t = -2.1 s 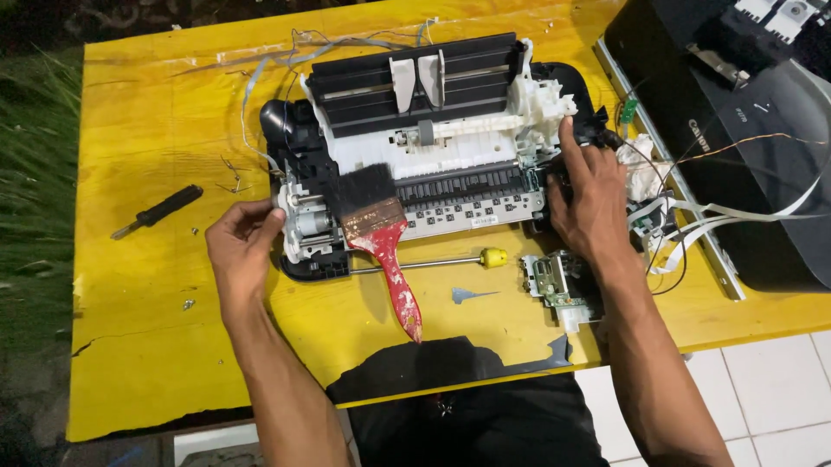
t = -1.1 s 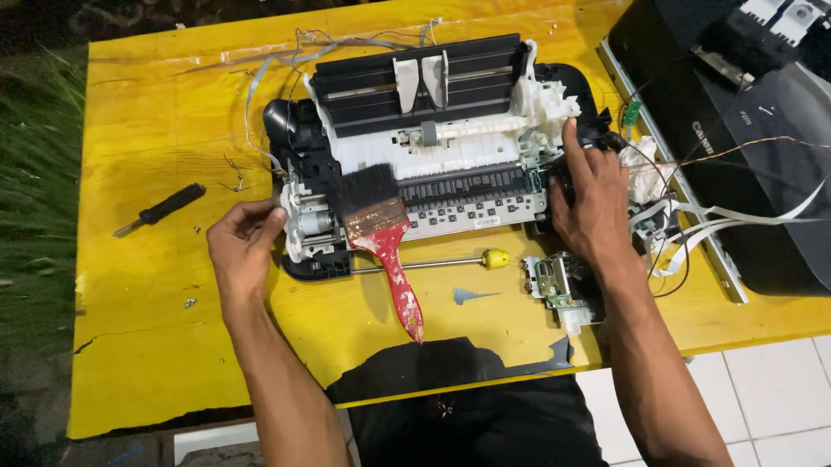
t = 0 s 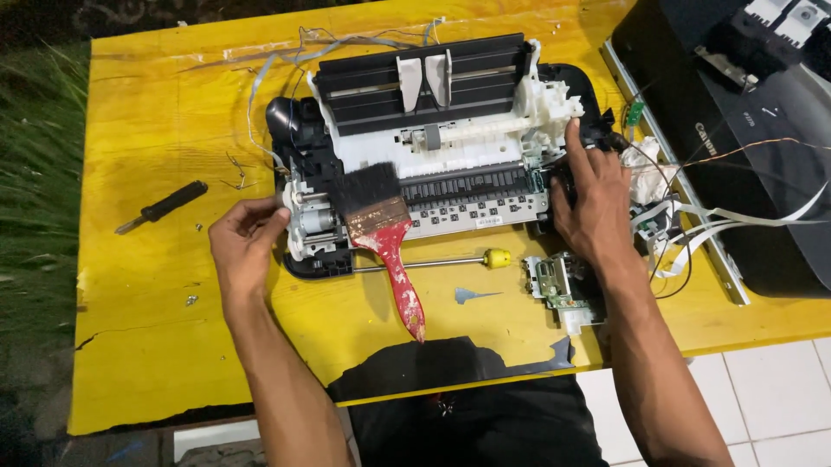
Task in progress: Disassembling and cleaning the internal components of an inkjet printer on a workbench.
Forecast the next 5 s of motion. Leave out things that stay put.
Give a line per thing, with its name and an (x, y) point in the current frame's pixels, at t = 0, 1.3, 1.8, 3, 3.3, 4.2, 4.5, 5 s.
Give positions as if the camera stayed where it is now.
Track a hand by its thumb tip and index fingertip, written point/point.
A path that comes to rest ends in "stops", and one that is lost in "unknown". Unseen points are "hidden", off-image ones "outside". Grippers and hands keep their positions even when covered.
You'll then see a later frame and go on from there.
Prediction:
red-handled paintbrush: (386, 237) (386, 237) (386, 237) (386, 237) (386, 237) (383, 233) (402, 294) (412, 311)
left hand: (291, 213)/(281, 199) (284, 220)/(263, 195) (283, 223)/(260, 195) (279, 208)/(261, 195) (284, 214)/(257, 192) (282, 208)/(266, 194) (284, 214)/(270, 192) (282, 214)/(263, 195)
right hand: (559, 186)/(573, 128) (561, 187)/(576, 132) (562, 188)/(574, 135) (556, 186)/(572, 130) (561, 184)/(573, 132) (390, 315)/(408, 271) (464, 334)/(456, 302) (481, 294)/(477, 272)

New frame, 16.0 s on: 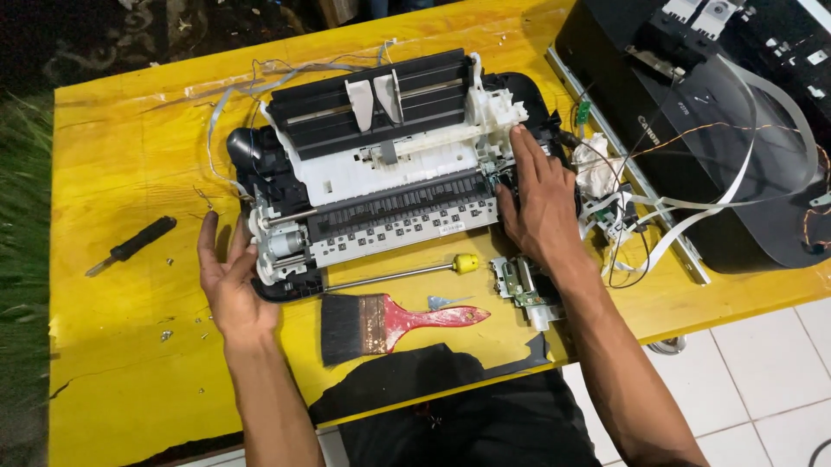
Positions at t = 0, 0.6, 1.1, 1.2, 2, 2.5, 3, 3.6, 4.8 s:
left hand: (252, 250)/(209, 217) (245, 242)/(224, 216) (253, 247)/(220, 214) (248, 242)/(223, 218) (251, 245)/(224, 220) (249, 243)/(222, 221) (250, 242)/(228, 221) stops
right hand: (503, 191)/(512, 133) (502, 191)/(511, 133) (502, 191)/(511, 133) (502, 191)/(511, 132) (502, 190)/(513, 133) (502, 192)/(513, 134) (503, 191)/(514, 134) (505, 192)/(516, 133) (412, 300)/(426, 235)

